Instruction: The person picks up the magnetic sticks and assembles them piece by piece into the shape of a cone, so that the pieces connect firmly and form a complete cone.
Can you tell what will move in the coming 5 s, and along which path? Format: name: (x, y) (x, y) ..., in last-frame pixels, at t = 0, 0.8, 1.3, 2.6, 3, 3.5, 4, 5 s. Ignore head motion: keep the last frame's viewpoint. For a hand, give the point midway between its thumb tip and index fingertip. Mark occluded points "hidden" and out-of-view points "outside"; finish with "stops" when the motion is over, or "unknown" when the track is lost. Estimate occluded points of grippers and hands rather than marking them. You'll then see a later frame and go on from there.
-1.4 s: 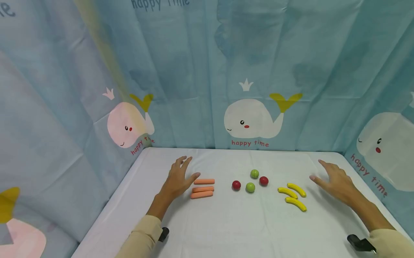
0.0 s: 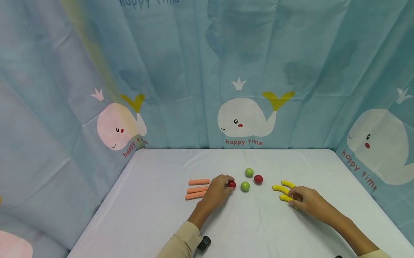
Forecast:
red magnetic ball: (231, 185) (231, 188) (237, 192) (251, 206) (252, 205) (252, 206) (256, 210) (256, 217)
curved yellow magnetic stick: (289, 200) (288, 200) (282, 203) (265, 213) (260, 220) (255, 220) (248, 219) (248, 222)
left hand: (230, 187) (228, 189) (234, 194) (249, 209) (248, 207) (249, 224) (244, 220) (248, 223)
right hand: (286, 203) (286, 203) (278, 205) (260, 216) (259, 221) (257, 214) (255, 213) (277, 190)

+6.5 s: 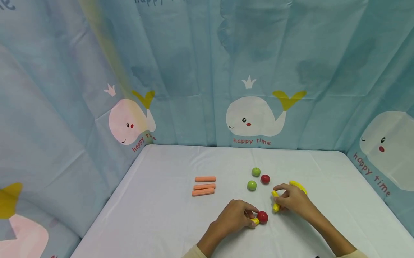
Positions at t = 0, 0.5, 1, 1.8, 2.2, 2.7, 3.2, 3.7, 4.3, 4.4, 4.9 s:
red magnetic ball: (263, 217) (263, 218) (263, 218) (265, 218) (271, 219) (277, 213) (283, 208) hidden hidden hidden (283, 214)
curved yellow magnetic stick: (255, 221) (255, 222) (255, 222) (257, 223) (262, 226) (279, 229) (283, 227) (285, 226) (287, 227) (285, 226) (279, 226)
curved yellow magnetic stick: (277, 201) (272, 206) (272, 206) (268, 203) (267, 203) (265, 202) (268, 201) (270, 199) (270, 200) (270, 200) (269, 197)
green magnetic ball: (252, 186) (252, 186) (252, 186) (252, 186) (252, 186) (252, 186) (252, 186) (252, 186) (249, 188) (249, 188) (253, 194)
left hand: (254, 223) (255, 223) (255, 223) (256, 224) (256, 224) (248, 206) (248, 184) (249, 186) (247, 188) (247, 189) (252, 196)
right hand: (271, 197) (265, 202) (265, 203) (261, 205) (262, 207) (267, 208) (271, 207) stops

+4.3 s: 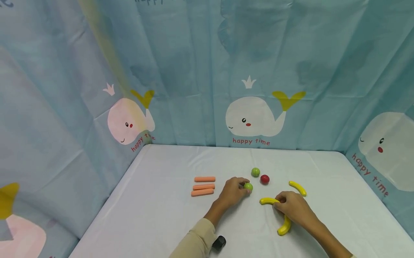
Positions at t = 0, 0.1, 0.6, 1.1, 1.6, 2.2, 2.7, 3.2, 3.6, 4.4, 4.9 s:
red magnetic ball: hidden hidden (282, 215) (279, 212) (278, 213) (277, 214) (265, 218) (261, 223) (250, 219) hidden hidden
curved yellow magnetic stick: (286, 227) (285, 227) (279, 226) (273, 226) (272, 226) (265, 225) (259, 224) (253, 224) (242, 212) (238, 204) (238, 204)
curved yellow magnetic stick: (270, 201) (270, 200) (269, 198) (268, 197) (268, 199) (267, 200) (265, 202) (269, 213) (264, 218) (266, 224) (266, 224)
green magnetic ball: (248, 188) (248, 188) (252, 195) (255, 196) (255, 196) (256, 194) (257, 194) (262, 198) (268, 204) (270, 216) (270, 217)
left hand: (247, 188) (247, 189) (251, 197) (253, 199) (253, 199) (253, 200) (260, 222) (254, 224) (246, 217) (264, 225) (264, 225)
right hand: (273, 206) (273, 206) (271, 204) (270, 205) (268, 202) (267, 213) (264, 213) (260, 199) (264, 206) (269, 212) (290, 187)

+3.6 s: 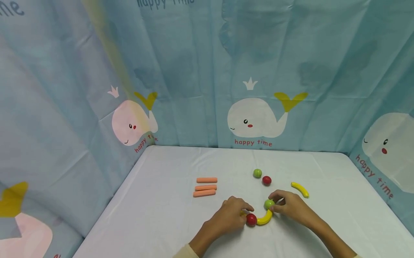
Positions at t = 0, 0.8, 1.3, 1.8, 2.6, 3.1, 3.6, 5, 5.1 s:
curved yellow magnetic stick: (243, 213) (239, 204) stops
curved yellow magnetic stick: (265, 219) (267, 225) (267, 225) (268, 225) (265, 230) stops
green magnetic ball: (269, 205) (271, 217) stops
curved yellow magnetic stick: (301, 188) (301, 188) (298, 187) (300, 189) (290, 197) (281, 200) (277, 203) (272, 202) (271, 201)
left hand: (247, 218) (266, 226) (266, 226) (266, 224) (270, 221) stops
right hand: (266, 207) (271, 213) (292, 188) (297, 189) (286, 194) (276, 197) (272, 200) (269, 204) (268, 204)

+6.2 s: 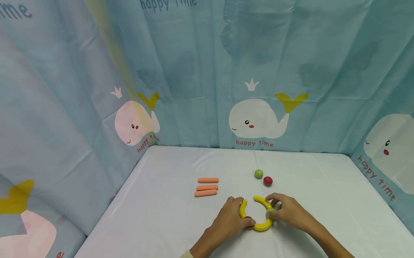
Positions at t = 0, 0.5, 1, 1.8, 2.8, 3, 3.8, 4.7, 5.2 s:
green magnetic ball: (272, 214) (275, 214) (275, 215) (275, 215) (276, 215) (276, 215) (278, 215) stops
red magnetic ball: (268, 181) (268, 181) (268, 181) (268, 182) (260, 184) (258, 186) (257, 191) (259, 196) (258, 197)
left hand: (246, 213) (249, 205) (261, 182) (268, 183) (259, 185) (256, 187) (256, 194) (256, 197) (255, 201)

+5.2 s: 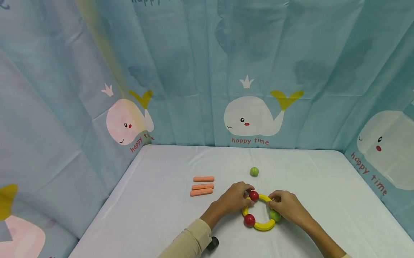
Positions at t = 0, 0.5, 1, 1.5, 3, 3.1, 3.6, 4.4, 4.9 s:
red magnetic ball: (250, 221) (249, 220) (246, 217) (246, 217) (246, 208) (246, 205) (245, 198) (246, 195) (247, 194)
curved yellow magnetic stick: (245, 210) (244, 207) (244, 204) (244, 203) (251, 196) (253, 195) (257, 194) (260, 195) (262, 195)
curved yellow magnetic stick: (265, 226) (265, 226) (261, 225) (261, 225) (256, 222) (254, 220) (246, 214) (243, 210) (243, 208)
green magnetic ball: (276, 215) (275, 215) (274, 215) (274, 215) (272, 221) (271, 222) (260, 222) (254, 221) (253, 220)
curved yellow magnetic stick: (266, 199) (266, 198) (265, 199) (266, 199) (275, 208) (276, 211) (272, 214) (268, 220) (267, 220)
red magnetic ball: (254, 196) (254, 195) (255, 194) (255, 194) (264, 195) (266, 196) (270, 200) (271, 204) (271, 206)
straight orange magnetic stick: (201, 192) (201, 192) (201, 192) (201, 192) (202, 193) (203, 192) (207, 182) (230, 178) (242, 177)
left hand: (251, 199) (249, 200) (249, 199) (241, 196) (197, 196) (198, 196) (205, 186) (228, 182) (241, 182)
right hand: (265, 204) (266, 204) (264, 203) (262, 202) (260, 197) (262, 197) (265, 202) (266, 206) (267, 206)

